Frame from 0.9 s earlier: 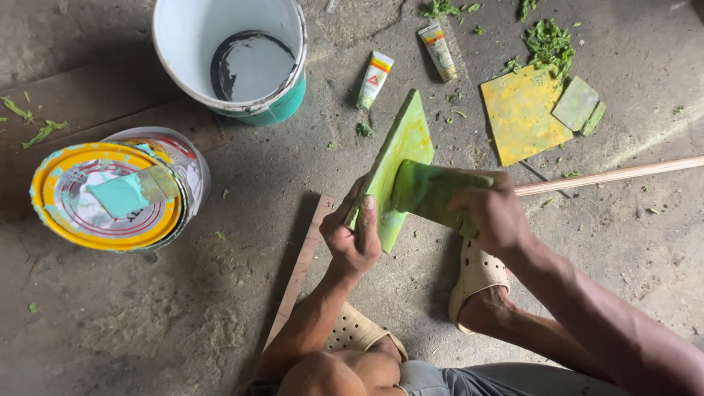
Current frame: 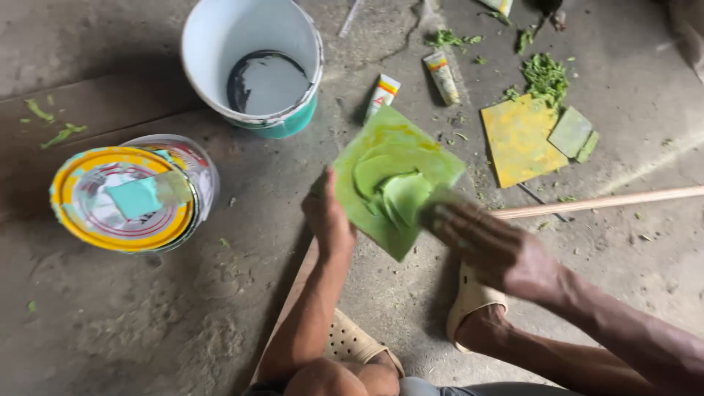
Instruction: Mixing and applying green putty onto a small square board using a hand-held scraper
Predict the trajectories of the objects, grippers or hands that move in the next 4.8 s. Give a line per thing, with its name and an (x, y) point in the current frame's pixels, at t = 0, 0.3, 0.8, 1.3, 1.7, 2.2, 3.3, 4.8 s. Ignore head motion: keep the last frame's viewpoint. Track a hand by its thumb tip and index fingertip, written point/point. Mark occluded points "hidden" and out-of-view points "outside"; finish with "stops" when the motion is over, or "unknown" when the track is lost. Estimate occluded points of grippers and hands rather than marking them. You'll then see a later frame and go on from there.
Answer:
green square mixing board: (396, 179) (400, 173) (403, 164) (386, 184) (400, 180) (400, 187) (404, 156) (430, 151)
putty-covered hand scraper: (442, 211) (434, 191) (460, 138) (404, 209) (458, 185) (420, 211) (421, 177) (483, 181)
left hand: (334, 168)/(344, 178) (335, 164)/(343, 175) (373, 189)/(378, 172) (351, 181)/(365, 200) (377, 197)/(383, 185) (368, 169)/(377, 186) (344, 136)/(354, 148) (406, 178)/(406, 159)
right hand: (458, 242)/(431, 225) (455, 231)/(427, 219) (472, 162)/(444, 133) (414, 215)/(388, 218) (455, 191)/(438, 176) (428, 223)/(404, 228) (450, 227)/(422, 202) (491, 192)/(472, 173)

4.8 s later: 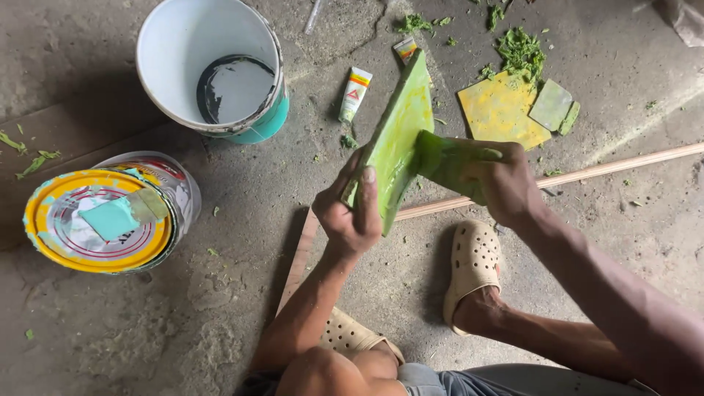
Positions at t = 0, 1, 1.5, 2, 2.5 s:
green square mixing board: (395, 141) (384, 162) (391, 163) (382, 158) (397, 139)
putty-covered hand scraper: (456, 165) (408, 189) (444, 173) (444, 178) (457, 157)
left hand: (373, 170)/(373, 150) (358, 110)/(364, 146) (398, 93)/(393, 115) (401, 85)/(389, 85) (421, 47)/(408, 53)
right hand: (465, 176)/(446, 159) (422, 199)/(397, 208) (454, 175)/(432, 156) (453, 182)/(437, 171) (461, 163)/(484, 165)

